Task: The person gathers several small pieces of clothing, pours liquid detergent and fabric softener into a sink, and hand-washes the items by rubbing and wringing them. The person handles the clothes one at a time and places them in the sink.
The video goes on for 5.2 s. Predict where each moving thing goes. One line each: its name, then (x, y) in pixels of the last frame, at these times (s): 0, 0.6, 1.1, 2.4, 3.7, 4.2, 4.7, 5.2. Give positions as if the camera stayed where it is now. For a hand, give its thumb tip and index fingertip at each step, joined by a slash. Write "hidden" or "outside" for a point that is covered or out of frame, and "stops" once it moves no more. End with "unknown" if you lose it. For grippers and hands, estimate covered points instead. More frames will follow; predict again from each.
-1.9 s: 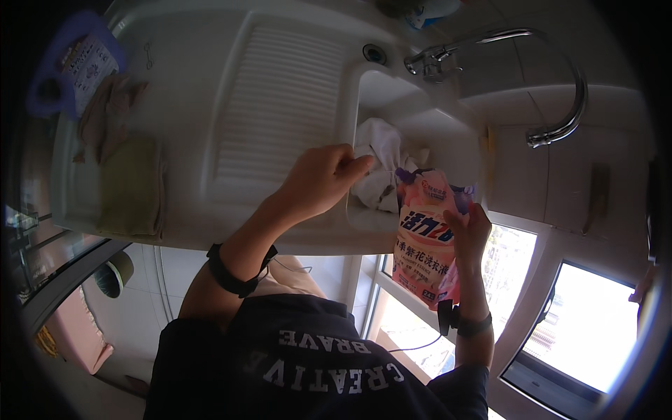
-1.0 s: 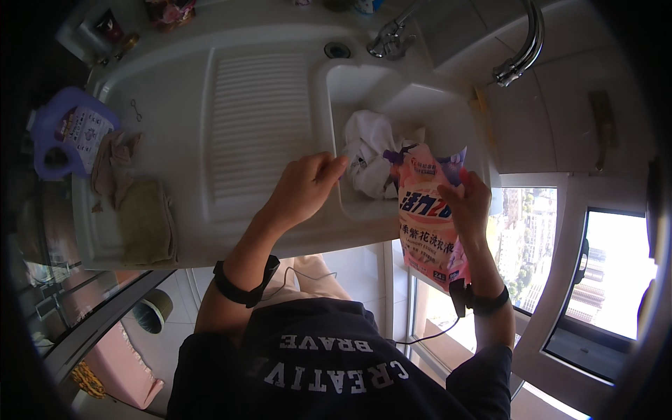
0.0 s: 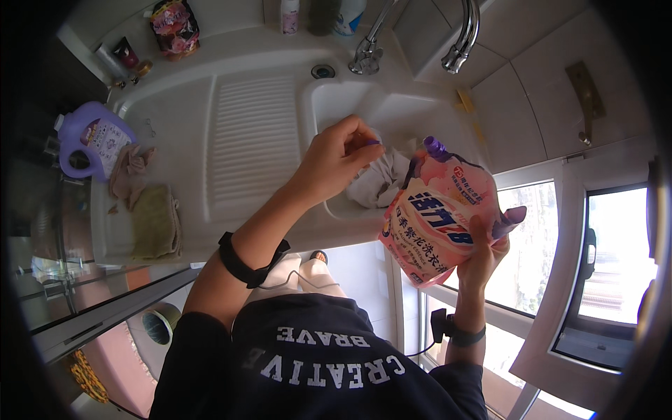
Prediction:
pink detergent pouch: (437, 218) (433, 222) (431, 219) (424, 221) (391, 195) (276, 30) (262, 9) (242, 5)
small purple cap: (373, 144) (437, 150) (442, 150) (441, 166) (302, 123) outside outside outside
left hand: (380, 150)/(372, 149) (435, 148)/(417, 150) (439, 156)/(423, 148) (420, 169)/(421, 144) (342, 137)/(319, 119) (128, 199)/(135, 182) (142, 213)/(153, 205) (161, 209)/(160, 192)
right hand: (475, 219)/(482, 211) (466, 227)/(474, 217) (465, 225)/(474, 212) (456, 225)/(466, 231) (434, 185)/(456, 174) outside outside (191, 37)/(201, 14)

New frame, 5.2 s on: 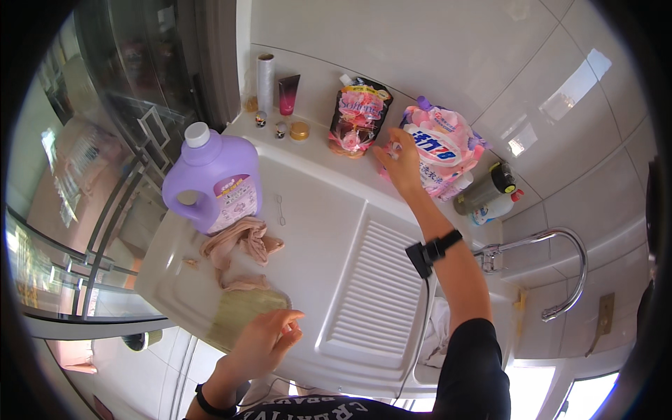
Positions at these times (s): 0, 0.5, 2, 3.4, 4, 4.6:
black floral softener pouch: (359, 118) (350, 119) (430, 392) (473, 388) (472, 382) (471, 381)
small white cap: (345, 80) (332, 82) (471, 379) hidden hidden hidden
left hand: (296, 332)/(301, 316) (261, 339)/(264, 321) (432, 373)/(437, 365) (423, 337)/(415, 349) (412, 338)/(404, 349) (407, 337)/(400, 350)
right hand: (373, 152)/(391, 132) (363, 117)/(373, 117) (437, 405)/(443, 398) (485, 384)/(485, 387) (483, 378)/(485, 377) (484, 375)/(484, 372)

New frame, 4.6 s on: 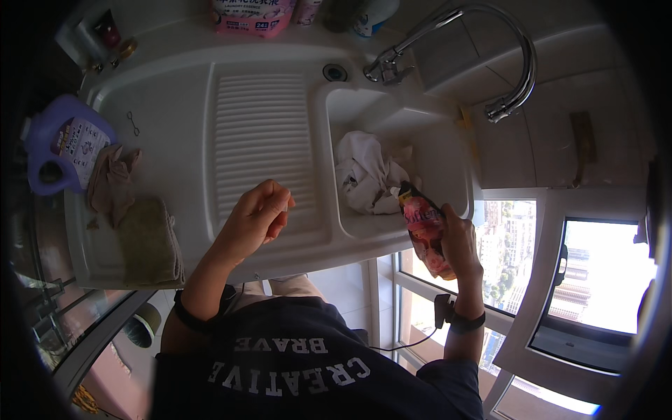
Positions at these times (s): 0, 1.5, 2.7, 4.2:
black floral softener pouch: (426, 230) (435, 221) (426, 216) (461, 217)
right hand: (444, 218)/(443, 214) (452, 201)/(449, 195) (442, 204)/(441, 196) (454, 213)/(457, 215)

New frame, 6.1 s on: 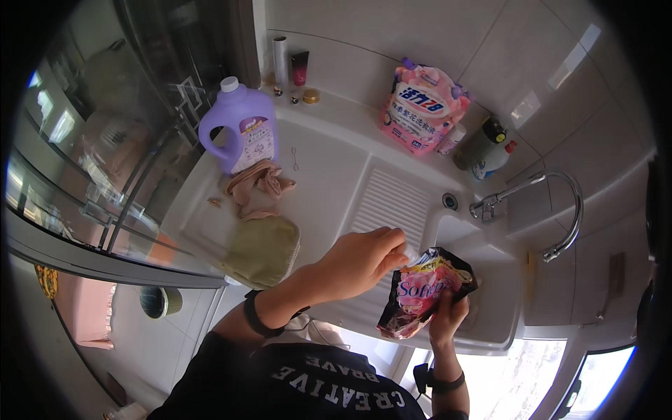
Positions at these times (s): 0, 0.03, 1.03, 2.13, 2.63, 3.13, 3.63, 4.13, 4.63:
black floral softener pouch: (422, 292) (420, 289) (416, 175) (413, 162) stops
olive green cloth: (261, 250) (261, 250) (261, 250) (276, 237) (318, 248) (330, 264) (330, 257) (325, 258) (318, 260)
left hand: (401, 262)/(397, 249) (399, 258)/(393, 246) (236, 191)/(233, 176) (264, 245)/(266, 222) (309, 254)/(307, 233) (324, 275)/(321, 253) (325, 266)/(323, 244) (324, 272)/(314, 250) (323, 268)/(302, 250)
right hand: (447, 292)/(448, 279) (444, 289)/(444, 277) (431, 181)/(432, 176) (442, 250)/(461, 234) (438, 286)/(446, 256) (448, 293)/(451, 280) (450, 305)/(463, 282) (435, 303)/(444, 281) (454, 314)/(457, 293)

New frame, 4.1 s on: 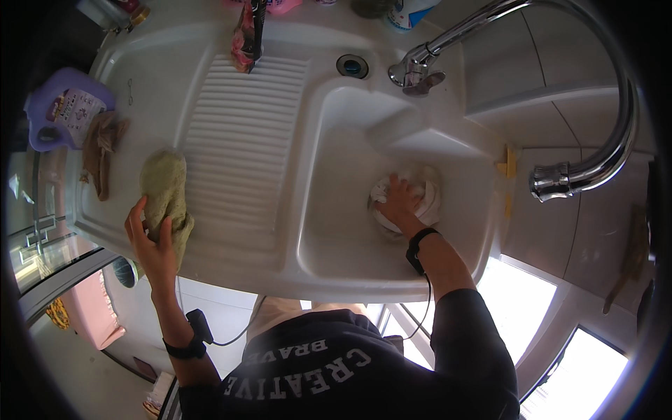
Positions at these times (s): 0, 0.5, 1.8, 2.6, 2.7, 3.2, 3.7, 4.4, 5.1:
white garment: (404, 199) (402, 206) (410, 204) (422, 198) stops
olive green cloth: (166, 199) (164, 203) (193, 191) (350, 191) (345, 197) (339, 183) (342, 165) (364, 174) (373, 189)
left hand: (165, 218)/(144, 197) (164, 213)/(142, 199) (181, 210)/(159, 191) (349, 227)/(334, 181) (338, 227)/(322, 179) (302, 243)/(287, 205) (304, 244)/(291, 206) (344, 174)/(347, 186) (370, 176)/(368, 179)
right hand: (376, 210)/(387, 178) (401, 226)/(404, 196) (393, 221)/(406, 185) (357, 204)/(372, 161) (353, 200)/(367, 155) (353, 191)/(348, 172) (342, 187)/(358, 153) (364, 178)/(373, 159) (375, 165)/(373, 166)

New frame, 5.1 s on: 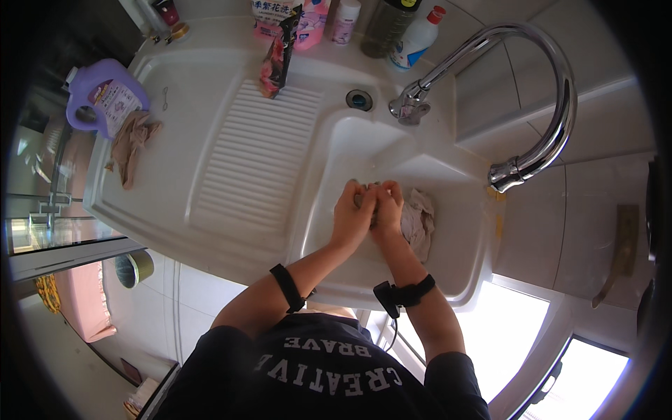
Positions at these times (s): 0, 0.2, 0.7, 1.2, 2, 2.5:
olive green cloth: (371, 202) (376, 209) (380, 215) (366, 223) (366, 225) (369, 205)
left hand: (369, 193)/(367, 197) (382, 198)/(378, 189) (385, 190)/(373, 206) (386, 212)/(388, 208) (376, 242)/(372, 213) (375, 223)/(366, 208)
right hand: (374, 185)/(373, 186) (387, 193)/(370, 190) (383, 201)/(368, 196) (368, 198)/(367, 193) (369, 182)/(356, 187) (371, 166)/(363, 163)

